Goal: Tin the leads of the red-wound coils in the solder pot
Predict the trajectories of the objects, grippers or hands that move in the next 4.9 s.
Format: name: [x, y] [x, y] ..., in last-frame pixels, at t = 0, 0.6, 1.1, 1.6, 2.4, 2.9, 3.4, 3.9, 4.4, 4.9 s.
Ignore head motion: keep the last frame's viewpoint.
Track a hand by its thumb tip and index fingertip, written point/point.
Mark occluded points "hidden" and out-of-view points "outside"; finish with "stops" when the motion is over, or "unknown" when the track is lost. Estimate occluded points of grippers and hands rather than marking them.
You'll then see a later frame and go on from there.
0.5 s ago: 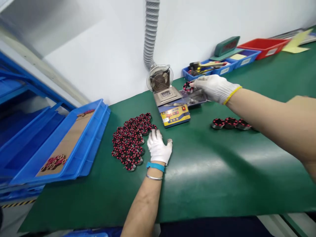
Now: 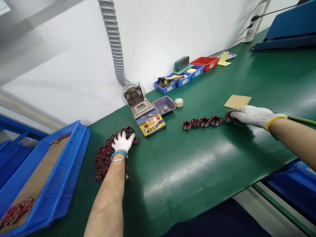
pile of red-wound coils: [110, 157] [115, 157] [115, 156] [127, 167] [132, 171] [130, 172] [142, 172] [149, 172] stops
left hand: [132, 133]/[124, 130] [138, 143]/[132, 140] [144, 138]/[140, 136] [132, 146]/[134, 143] [127, 156]/[128, 152] [104, 163]/[110, 160] [121, 161]/[128, 160] [119, 133]/[115, 132] [135, 135]/[136, 137] [123, 138]/[124, 134]
right hand: [229, 113]/[229, 119] [175, 162]/[167, 156] [155, 157]/[149, 151] [156, 148]/[153, 141] [154, 149]/[151, 144] [148, 159]/[144, 150] [154, 159]/[147, 150] [156, 142]/[152, 138] [152, 141]/[149, 138] [152, 142]/[148, 139]

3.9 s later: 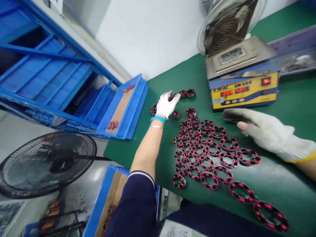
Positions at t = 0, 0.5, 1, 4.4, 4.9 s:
left hand: [178, 96]/[173, 94] [197, 104]/[196, 106] [180, 103]/[182, 98] [200, 211]/[165, 155] [226, 200]/[175, 156]
right hand: [232, 123]/[225, 114] [228, 120]/[219, 113] [225, 120]/[216, 113] unknown

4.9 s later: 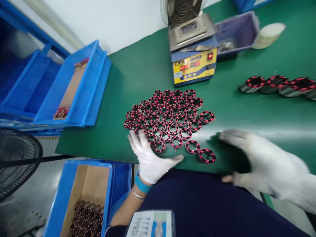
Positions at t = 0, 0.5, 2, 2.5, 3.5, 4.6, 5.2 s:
red-wound stator coil: [207, 156] [205, 137] [191, 120] [198, 120] [197, 114] [208, 20] outside
left hand: [182, 155]/[142, 128] [198, 133]/[198, 135] [190, 128]/[189, 125] [194, 118]/[183, 125] [206, 121]/[192, 128] [141, 106]/[145, 103] [157, 116]/[157, 110]
right hand: [218, 168]/[219, 135] [202, 143]/[205, 113] [192, 126]/[191, 108] [194, 123]/[192, 108] [198, 117]/[197, 103] [207, 21]/[218, 13] [182, 12]/outside

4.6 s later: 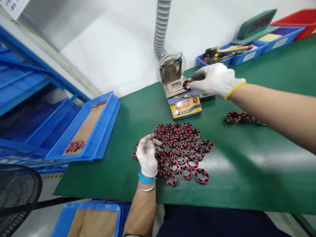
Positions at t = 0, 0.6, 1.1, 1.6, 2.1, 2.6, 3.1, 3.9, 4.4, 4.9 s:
red-wound stator coil: [188, 84] [167, 75] [166, 78] [153, 111] [159, 133] [178, 78] [177, 80] [180, 76] outside outside
red-wound stator coil: [201, 176] [201, 176] [201, 176] [201, 176] [201, 176] [201, 176] [201, 176] [201, 176] [201, 176] [200, 168]
left hand: [152, 142]/[153, 137] [164, 147]/[163, 142] [167, 149]/[167, 142] [153, 133]/[157, 135] [159, 137]/[156, 136] [168, 143]/[165, 137] [168, 142]/[166, 137] [168, 142]/[166, 137] [213, 199]/[205, 180] [208, 175]/[202, 172]
right hand: [188, 86]/[193, 81] [171, 80]/[183, 74] [171, 81]/[179, 75] [159, 108]/[160, 100] [161, 133]/[163, 130] [184, 77]/[188, 73] [183, 81]/[189, 79] [183, 77]/[191, 77] outside unknown

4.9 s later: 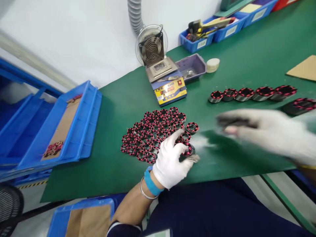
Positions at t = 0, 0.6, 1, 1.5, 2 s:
red-wound stator coil: [187, 150] [170, 135] [171, 135] [176, 129] [176, 126]
left hand: [194, 155]/[188, 154] [177, 136]/[168, 125] [174, 138]/[168, 121] [163, 144]/[166, 149] [157, 138]/[161, 148]

